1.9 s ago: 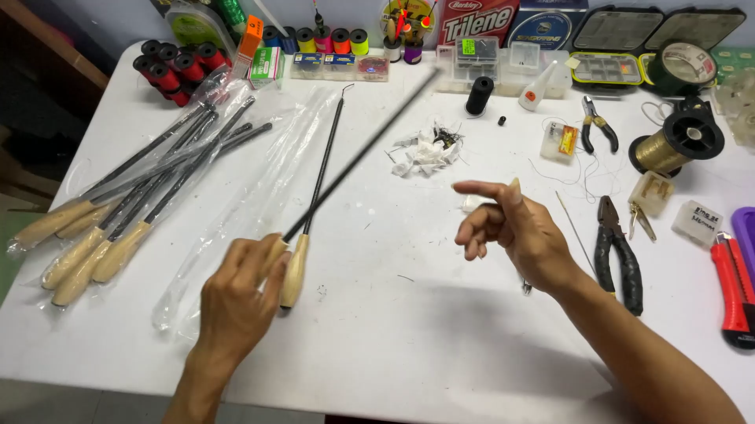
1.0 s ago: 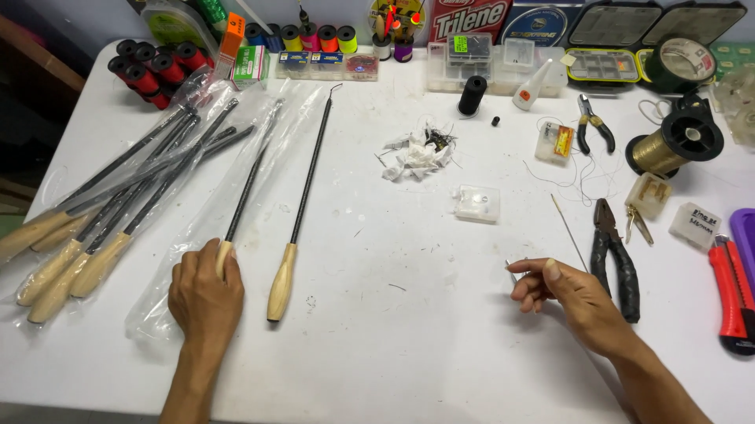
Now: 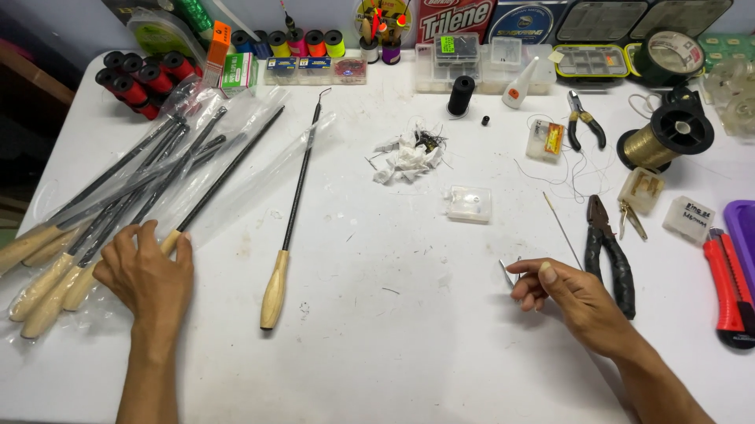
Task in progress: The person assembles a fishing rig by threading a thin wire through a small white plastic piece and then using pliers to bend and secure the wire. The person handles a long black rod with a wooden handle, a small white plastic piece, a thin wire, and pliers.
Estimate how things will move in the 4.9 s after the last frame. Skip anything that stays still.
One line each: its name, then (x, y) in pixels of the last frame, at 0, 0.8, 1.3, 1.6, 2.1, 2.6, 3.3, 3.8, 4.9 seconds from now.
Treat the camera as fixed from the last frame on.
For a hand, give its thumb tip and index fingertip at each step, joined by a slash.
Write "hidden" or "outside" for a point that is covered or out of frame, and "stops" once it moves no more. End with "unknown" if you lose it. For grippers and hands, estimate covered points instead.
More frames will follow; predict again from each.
black rod with wooden handle and string tip: (293, 216) (293, 216) (293, 216) (293, 214) (302, 210) (329, 272) (349, 317) stops
empty clear plastic sleeves: (218, 206) (217, 172) (236, 172) stops
left hand: (182, 237)/(154, 226) (231, 200)/(199, 185) (241, 198)/(238, 197) (304, 222)/(285, 204) (296, 231)/(296, 215) (310, 300)/(322, 278) (308, 338)/(333, 314) stops
right hand: (544, 271)/(509, 271) (542, 272)/(507, 273) (533, 276)/(522, 259) (503, 284)/(509, 259) (510, 273)/(511, 256) (526, 265)/(529, 246) (523, 291)/(513, 269) (523, 289)/(511, 277) (574, 276)/(536, 252)

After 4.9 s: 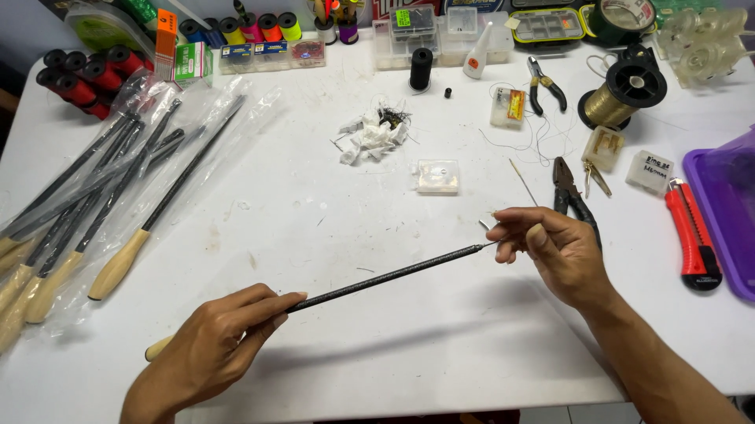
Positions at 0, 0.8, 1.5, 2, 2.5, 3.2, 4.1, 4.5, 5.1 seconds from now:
black rod with wooden handle and string tip: (319, 300) (277, 295) (306, 299) (313, 301) (324, 304) (370, 317) stops
silver nail clipper: (486, 226) (486, 226) (486, 226) (520, 213) (572, 187) (628, 207) stops
large black-handled pliers: (572, 204) (572, 204) (572, 204) (577, 205) (587, 210) stops
left hand: (280, 319)/(304, 296) (264, 321)/(276, 289) (296, 329)/(297, 306) (303, 333)/(306, 307) (318, 329)/(320, 308) (358, 350)/(358, 328) (356, 352)/(359, 332) stops
right hand: (534, 232)/(499, 215) (517, 218)/(519, 211) (552, 211)/(540, 187) (524, 196)/(540, 182) (574, 195)/(584, 201) (476, 191)/(448, 199) (476, 163)/(462, 182) (467, 174)/(468, 182) (465, 174)/(468, 183)

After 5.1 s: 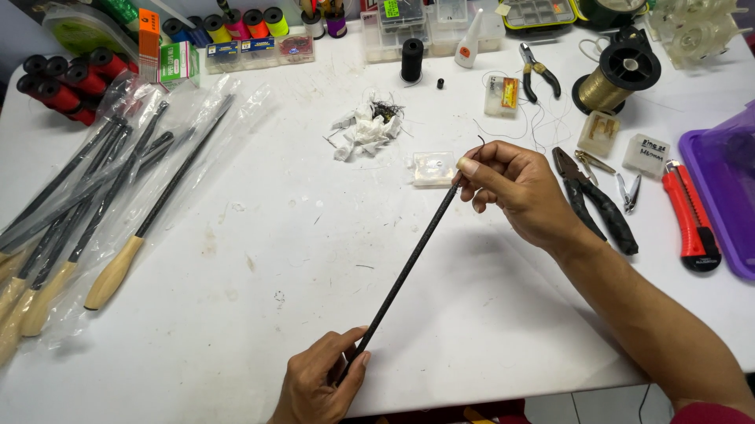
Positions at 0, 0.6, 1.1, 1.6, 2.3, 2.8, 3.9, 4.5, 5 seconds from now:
black rod with wooden handle and string tip: (379, 318) (389, 325) (394, 329) (400, 315) (404, 304) (400, 287) (359, 258) (354, 258) (353, 261)
thin wire strand: (517, 134) hidden hidden hidden hidden hidden (485, 129) (633, 36) hidden
left hand: (365, 353)/(367, 333) (378, 365)/(381, 335) (389, 368)/(389, 334) (411, 324)/(407, 281) (429, 179)/(445, 189) (444, 163)/(449, 170) (408, 133)/(416, 141) (404, 129)/(411, 139) (401, 127)/(412, 134)
right hand: (463, 167)/(467, 176) (471, 153)/(469, 156) (456, 170)/(466, 143) (451, 171)/(462, 144) (454, 163)/(470, 132) (470, 121)/(485, 96) (484, 131)/(488, 131) (638, 22)/(640, 33) unknown

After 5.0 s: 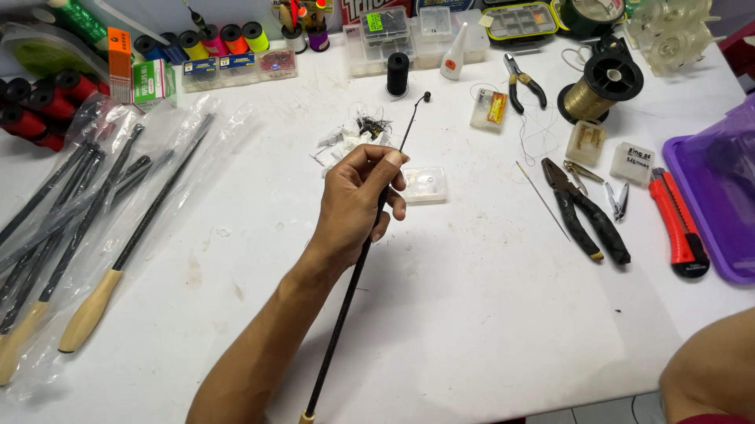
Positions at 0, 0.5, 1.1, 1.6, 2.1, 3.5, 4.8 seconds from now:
black rod with wooden handle and string tip: (349, 294) (348, 295) (344, 293) (340, 290) (345, 293) (376, 367) (380, 396)
thin wire strand: hidden hidden hidden hidden hidden (461, 233) (444, 257)
small clear box with orange label: (492, 109) (496, 112) (496, 112) (500, 128) (503, 140) stops
left hand: (394, 153)/(405, 158) (393, 152)/(404, 156) (388, 146)/(396, 150) (382, 143)/(391, 146) (390, 151)/(398, 154) (407, 249)/(417, 254) (420, 279)/(432, 265)

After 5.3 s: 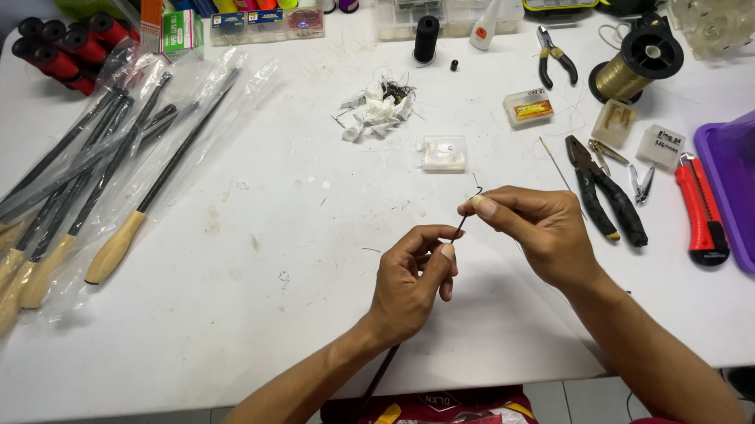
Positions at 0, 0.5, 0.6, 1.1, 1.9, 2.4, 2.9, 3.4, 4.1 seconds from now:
black rod with wooden handle and string tip: (390, 356) (390, 357) (390, 354) (388, 347) (382, 365) (379, 378) (379, 380) (387, 353) (388, 350)
thin wire strand: (475, 188) (477, 174) (476, 174) (464, 173) (462, 234) (464, 240) (465, 238) (461, 234) (463, 224)
left hand: (446, 246)/(460, 234) (443, 220)/(470, 233) (450, 222)/(467, 231) (447, 216)/(458, 222) (451, 241)/(459, 232) (453, 251)/(448, 221) (454, 252)/(458, 226) (441, 242)/(450, 218) (443, 245)/(456, 225)
right hand: (480, 203)/(464, 205) (481, 190)/(467, 193) (479, 190)/(466, 191) (468, 191)/(457, 192) (471, 239)/(456, 247) (472, 247)/(462, 258) (472, 241)/(463, 253) (475, 248)/(462, 182) (475, 229)/(456, 219)

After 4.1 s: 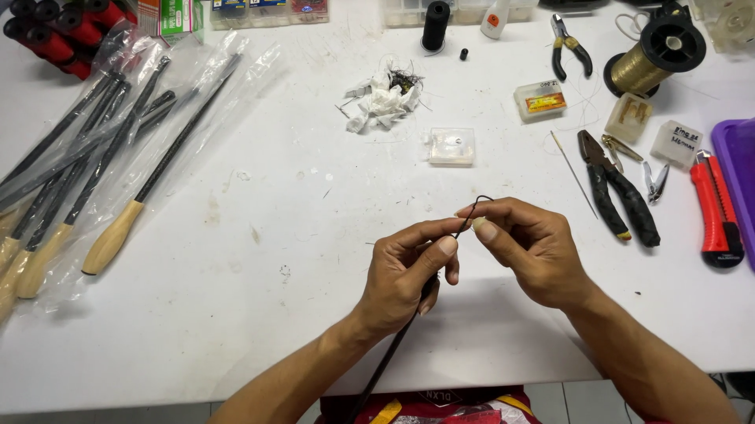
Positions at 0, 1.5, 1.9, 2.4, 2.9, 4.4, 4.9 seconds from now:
black rod with wooden handle and string tip: (390, 350) (389, 360) (386, 358) (385, 358) (385, 360) (386, 358) (385, 367)
left hand: (450, 244)/(463, 223) (454, 218)/(464, 224) (449, 217)/(459, 223) (452, 217)/(460, 223) (452, 219)/(460, 226) (453, 222)/(463, 228) (455, 248)/(441, 218)
right hand: (483, 227)/(463, 216) (476, 221)/(470, 215) (476, 228)/(472, 227) (478, 228)/(473, 229) (480, 229)/(474, 233) (470, 226)/(472, 217) (471, 224)/(475, 212)

